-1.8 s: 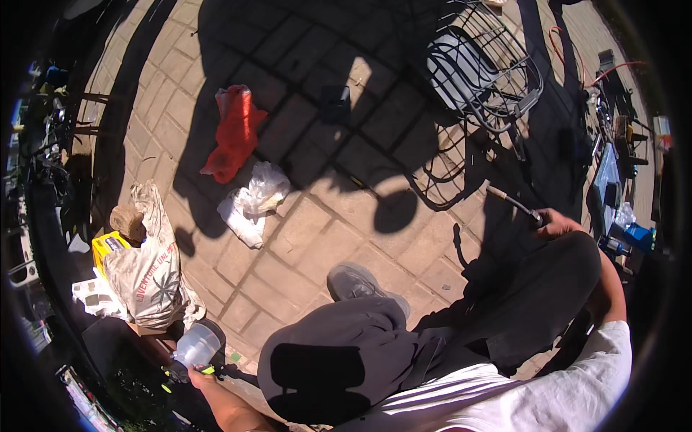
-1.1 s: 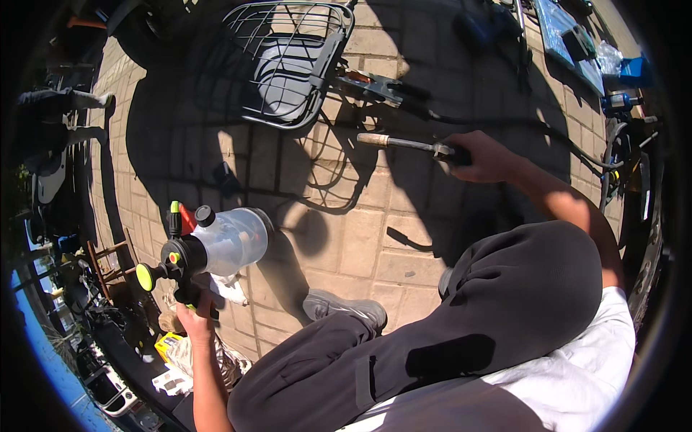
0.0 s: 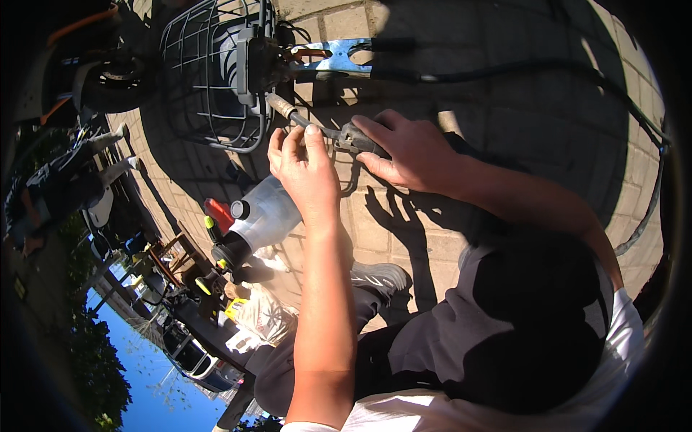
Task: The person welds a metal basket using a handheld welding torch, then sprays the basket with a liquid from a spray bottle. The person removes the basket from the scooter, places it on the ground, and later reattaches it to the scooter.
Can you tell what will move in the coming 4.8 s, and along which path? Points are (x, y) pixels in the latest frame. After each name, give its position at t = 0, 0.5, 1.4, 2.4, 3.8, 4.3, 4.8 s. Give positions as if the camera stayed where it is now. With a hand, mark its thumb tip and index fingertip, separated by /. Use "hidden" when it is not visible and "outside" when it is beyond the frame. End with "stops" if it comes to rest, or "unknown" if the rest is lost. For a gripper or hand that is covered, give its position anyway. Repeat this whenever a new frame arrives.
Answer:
welding torch with black hose: (347, 137) (340, 132) (340, 134) (346, 141) (351, 71) stops
left hand: (310, 125)/(300, 125) (304, 121)/(288, 116) (306, 121)/(288, 116) (312, 129)/(297, 120) (334, 52)/(346, 58) (329, 56)/(342, 59) (331, 62)/(339, 58)
right hand: (365, 161)/(359, 122) (358, 155)/(353, 116) (358, 153)/(352, 117) (365, 162)/(358, 126) (358, 75)/(361, 95) (355, 77)/(355, 95) (353, 82)/(353, 98)

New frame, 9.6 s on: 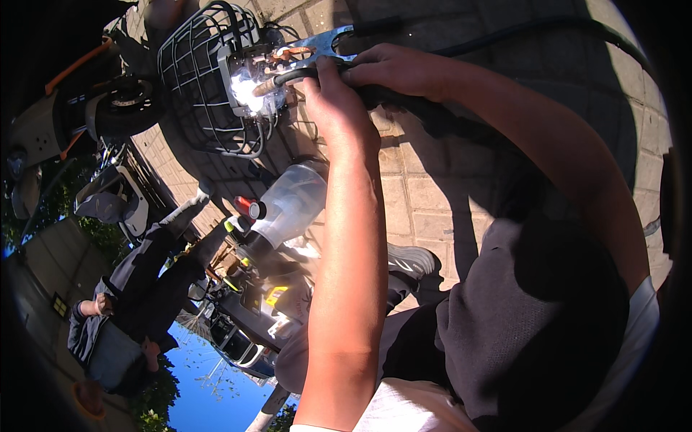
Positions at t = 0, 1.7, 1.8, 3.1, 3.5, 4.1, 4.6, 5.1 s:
welding torch with black hose: (338, 69) (337, 68) (336, 68) (338, 69) (337, 69) (337, 68) (349, 68) (373, 47)
left hand: (319, 59)/(337, 59) (309, 54)/(334, 56) (310, 54)/(334, 56) (312, 57)/(337, 57) (311, 54)/(333, 55) (311, 54)/(332, 54) (322, 67)/(341, 66) (290, 240)/(286, 237)
right hand: (345, 81)/(346, 90) (345, 74)/(347, 89) (345, 74)/(347, 90) (347, 72)/(347, 90) (345, 73)/(350, 94) (346, 73)/(350, 95) (358, 66)/(361, 79) (386, 53)/(394, 67)

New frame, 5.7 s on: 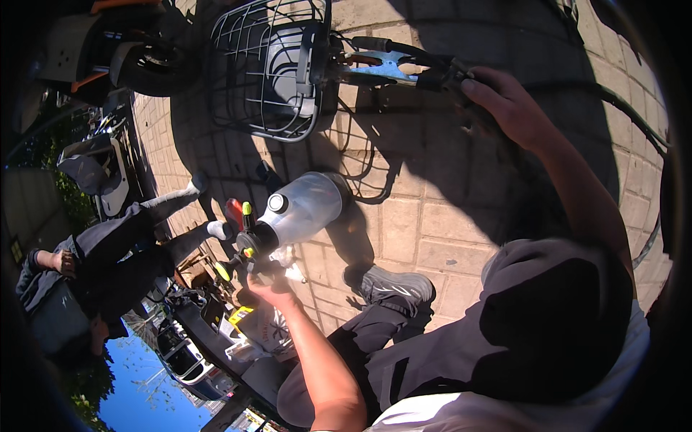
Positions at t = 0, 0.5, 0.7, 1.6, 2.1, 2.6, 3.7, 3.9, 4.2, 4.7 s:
translucent pump spray bottle: (292, 214) (319, 199) (327, 191) (319, 170) (316, 168) (292, 162) (260, 98) stops
left hand: (275, 262)/(270, 259) (236, 215)/(266, 220) (233, 191)/(271, 205) (227, 136)/(258, 174) (222, 137)/(258, 174) (186, 112)/(222, 161) outside/(207, 57) outside/(208, 56) outside/(207, 55) outside/(206, 61)

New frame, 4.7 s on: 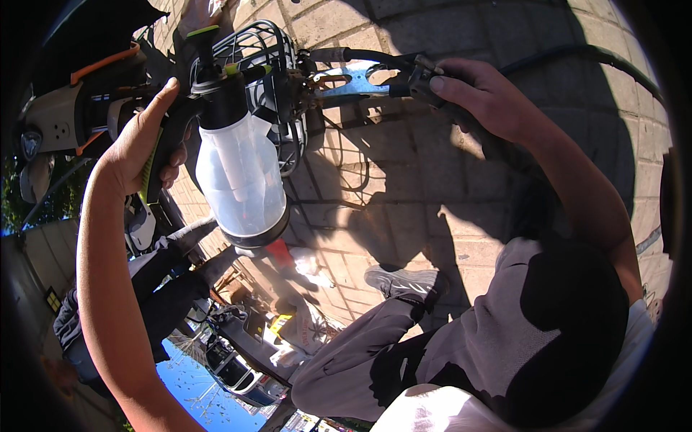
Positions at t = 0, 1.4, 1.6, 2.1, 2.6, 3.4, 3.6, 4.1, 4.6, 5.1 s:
translucent pump spray bottle: (238, 160) hidden (247, 181) (247, 177) (244, 173) (251, 200) (254, 213) (294, 229) (303, 225) (303, 225)
welding torch with black hose: (422, 77) (417, 81) (417, 80) (416, 80) (416, 81) (414, 86) (412, 88) (399, 104) (378, 87) (370, 98)
right hand: (431, 81)/(431, 96) (428, 89)/(428, 102) (428, 87)/(429, 100) (427, 87)/(428, 99) (427, 87)/(427, 100) (425, 93)/(426, 105) (425, 99)/(425, 107) (410, 120)/(410, 117) (386, 93)/(389, 102) (385, 110)/(387, 105)

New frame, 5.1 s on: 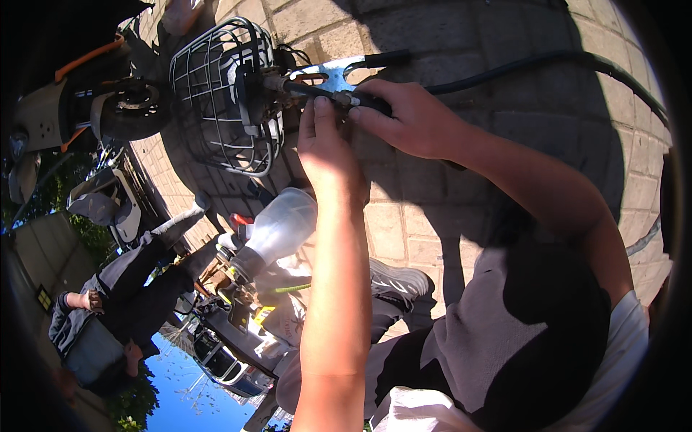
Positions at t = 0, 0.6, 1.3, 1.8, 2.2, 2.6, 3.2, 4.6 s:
welding torch with black hose: (344, 100) (341, 79) (338, 75) (343, 75) (337, 75) stops
left hand: (316, 99)/(328, 90) (328, 85)/(326, 79) (327, 78)/(336, 74) (330, 82)/(330, 74) (326, 80)/(333, 70) (326, 80)/(338, 68) (327, 81)/(340, 69) (313, 67)/(335, 54)
right hand: (358, 115)/(362, 108) (348, 88)/(350, 100) (344, 80)/(341, 94) (348, 83)/(345, 97) stops

